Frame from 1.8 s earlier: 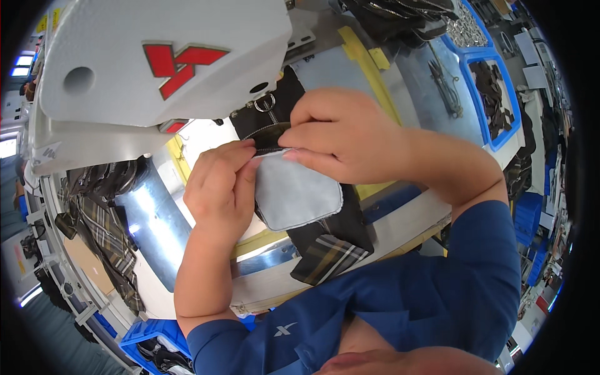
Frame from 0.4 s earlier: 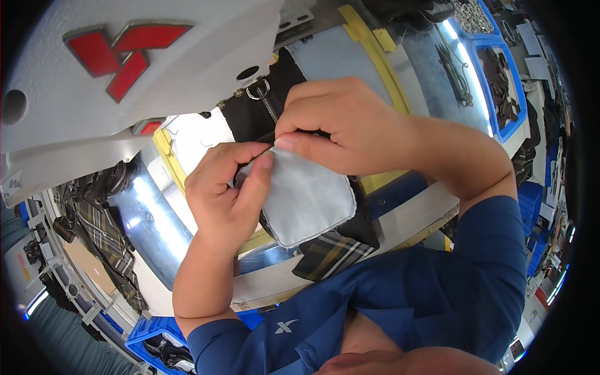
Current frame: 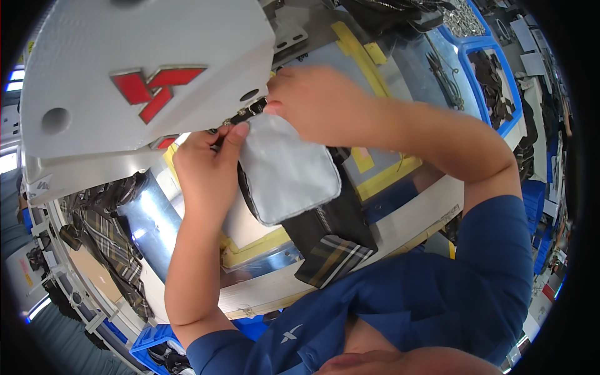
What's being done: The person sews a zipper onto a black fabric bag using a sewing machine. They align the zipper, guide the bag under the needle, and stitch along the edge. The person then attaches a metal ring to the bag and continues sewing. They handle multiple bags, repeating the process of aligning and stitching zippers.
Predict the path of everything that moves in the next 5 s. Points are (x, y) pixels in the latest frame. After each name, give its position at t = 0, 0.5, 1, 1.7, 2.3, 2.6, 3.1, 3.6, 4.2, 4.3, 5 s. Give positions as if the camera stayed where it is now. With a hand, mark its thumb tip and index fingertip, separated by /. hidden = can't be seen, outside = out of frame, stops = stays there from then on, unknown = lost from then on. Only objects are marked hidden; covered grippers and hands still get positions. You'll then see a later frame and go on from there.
black zippered bag panel with plaid lining: (319, 216) (307, 197) (302, 196) (302, 193) (307, 194) (307, 197) (306, 193) (307, 192) (310, 192) (310, 192) (313, 201)
small black pouch with grey lining: (289, 169) (272, 152) (263, 152) (257, 148) (264, 149) (263, 150) (266, 143) (267, 141) (274, 142) (279, 142) (288, 144)
left hand: (240, 132)/(225, 140) (224, 122)/(217, 107) (217, 117)/(209, 115) (222, 114)/(212, 107) (223, 116)/(210, 105) (220, 118)/(210, 113) (221, 126)/(212, 111) (221, 125)/(216, 120) (233, 191)/(210, 154) (257, 203)/(234, 162) (290, 197)/(287, 140)
right hand: (270, 111)/(279, 102) (264, 96)/(276, 90) (261, 96)/(273, 92) (266, 95)/(268, 91) (262, 91)/(276, 86) (263, 93)/(278, 87) (263, 92)/(277, 85) (267, 93)/(283, 88) (270, 91)/(284, 87) (273, 91)/(286, 86) (274, 92)/(280, 86)

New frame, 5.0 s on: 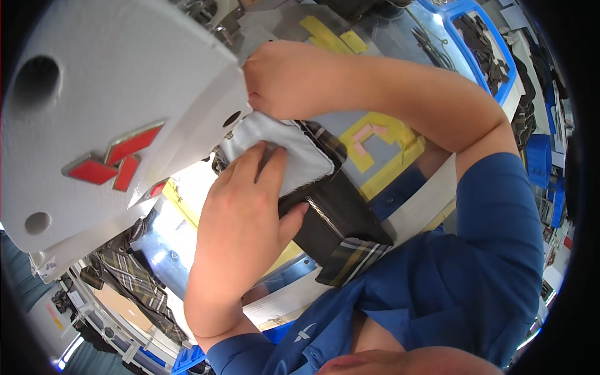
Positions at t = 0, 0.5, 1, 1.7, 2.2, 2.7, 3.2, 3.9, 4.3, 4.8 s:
black zippered bag panel with plaid lining: (317, 208) (319, 213) (319, 211) (328, 200) (330, 202) (337, 196) (297, 274) outside (248, 290) (320, 266)
small black pouch with grey lining: (281, 155) (279, 154) (276, 152) (281, 143) (284, 141) (289, 130) (201, 317) (365, 370) (378, 342) (374, 324)
left hand: (293, 208)/(279, 153) (293, 210)/(277, 160) (294, 204)/(273, 172) (301, 205)/(287, 154) (303, 201)/(290, 154) (304, 171)/(304, 160) (111, 345)/(100, 348) unknown
right hand: (257, 103)/(263, 95) (260, 97)/(273, 92) (262, 94)/(257, 86) (264, 80)/(266, 74) (259, 91)/(269, 82) (290, 75)/(299, 67) (361, 258)/(350, 238) (362, 327)/(329, 293) (365, 304)/(329, 280) (281, 227)/(242, 191)

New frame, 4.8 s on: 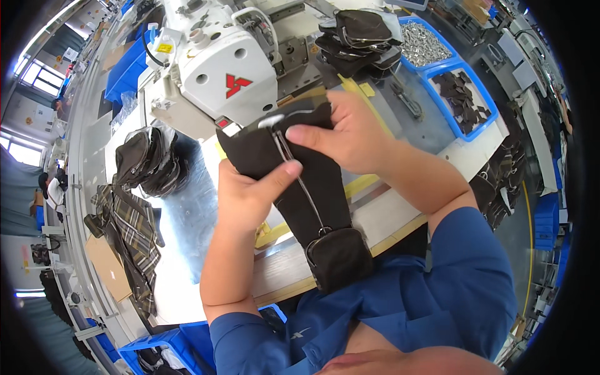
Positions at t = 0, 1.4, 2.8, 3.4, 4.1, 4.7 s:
black zippered bag panel with plaid lining: (302, 183) (301, 165) (291, 192) (284, 185) (284, 185) (296, 184)
small black pouch with grey lining: (339, 259) (345, 243) (340, 246) (336, 237) stops
left hand: (296, 164)/(286, 144) (298, 209)/(311, 205) (290, 227)/(306, 224) (295, 217)/(296, 213) (283, 228)/(280, 210) (292, 216)/(292, 212)
right hand: (287, 133)/(274, 119) (312, 198)/(299, 166) (319, 175)/(315, 168) (319, 200)/(310, 188) (326, 213)/(317, 201) (330, 211)/(319, 204)

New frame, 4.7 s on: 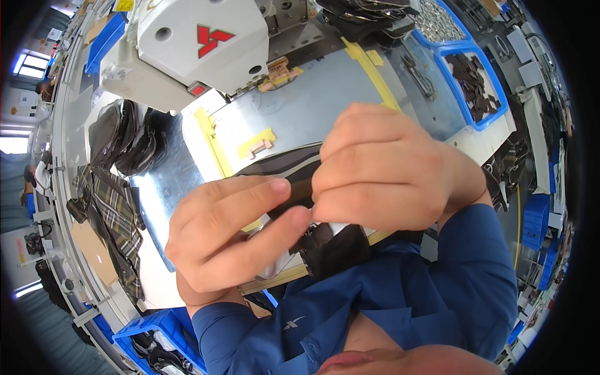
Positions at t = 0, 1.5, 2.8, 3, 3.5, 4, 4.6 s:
black zippered bag panel with plaid lining: (291, 173) (305, 182) (319, 152) stops
small black pouch with grey lining: (337, 251) (332, 246) (353, 235) (350, 228) (348, 223) stops
left hand: (285, 213)/(285, 212) (295, 143)/(285, 133) (315, 158)/(285, 99) (317, 163)/(291, 101) unknown
right hand: (334, 210)/(321, 203) (296, 140)/(299, 121) (301, 98)/(303, 73) (306, 130)/(297, 94) (311, 140)/(297, 102) stops

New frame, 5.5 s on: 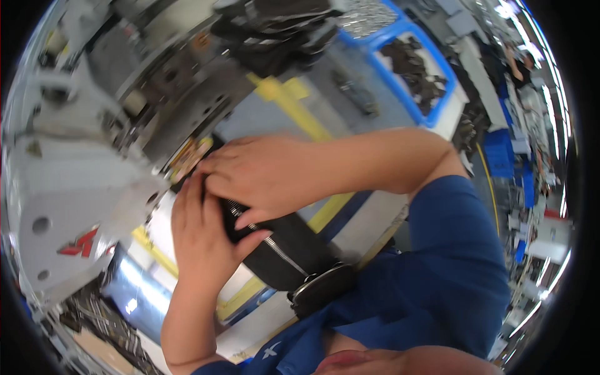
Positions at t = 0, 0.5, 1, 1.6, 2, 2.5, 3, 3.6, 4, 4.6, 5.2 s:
black zippered bag panel with plaid lining: (258, 230) (262, 221) (260, 217) (263, 218) (259, 216) (256, 220) (260, 225) (247, 236) (247, 237) (247, 237) (251, 216)
small black pouch with grey lining: (324, 291) (323, 289) (320, 295) (313, 296) (312, 294) (314, 295) (318, 295) (301, 301) (299, 300) (299, 300) (322, 285)
small black fabric tab: hidden hidden (348, 54) (295, 93) (255, 128) (208, 173) (205, 173) (190, 181) (189, 184) (191, 184) (207, 177)
left hand: (260, 234)/(210, 180) (257, 224)/(212, 175) (263, 222)/(221, 180) (268, 229)/(239, 196) (264, 229)/(236, 196) (249, 220)/(211, 185) (252, 223)/(207, 183) (245, 225)/(192, 190) (244, 227)/(191, 194) (242, 227)/(192, 195) (243, 228)/(204, 182)
right hand: (241, 218)/(219, 183) (378, 29)/(386, 35) (357, 52)/(360, 49) (234, 177)/(218, 174) (228, 179)/(213, 174) (231, 183)/(219, 176) (239, 172)/(224, 169) (225, 181)/(204, 177) (227, 185)/(202, 178) (225, 195)/(204, 186) (261, 146)/(251, 134)

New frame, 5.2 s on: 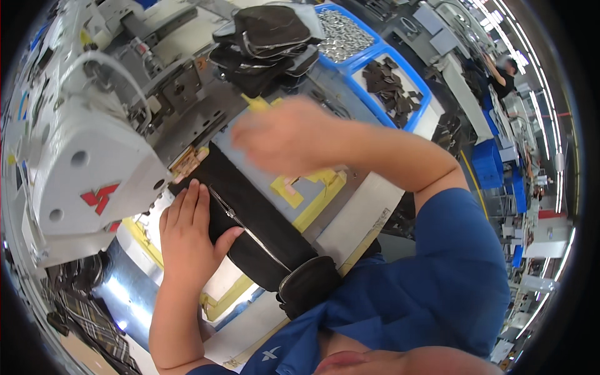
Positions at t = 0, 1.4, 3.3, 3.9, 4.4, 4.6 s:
black zippered bag panel with plaid lining: (242, 220) (247, 223) (246, 222) (248, 223) (234, 231) (235, 233)
small black pouch with grey lining: (309, 286) (303, 288) (296, 286) (298, 292) (287, 297) (285, 298)
small black fabric tab: (203, 183) (209, 186) (208, 177) (206, 176) (191, 186) (192, 185)
left hand: (234, 232)/(201, 187) (239, 224)/(212, 190) (239, 229)/(207, 187) (230, 219)/(201, 188) (215, 219)/(189, 196) (218, 217)/(188, 191)
right hand: (253, 154)/(244, 144) (214, 176)/(207, 172) (219, 177)/(211, 169) (214, 176)/(208, 169) (201, 185)/(198, 180) (208, 183)/(201, 179)

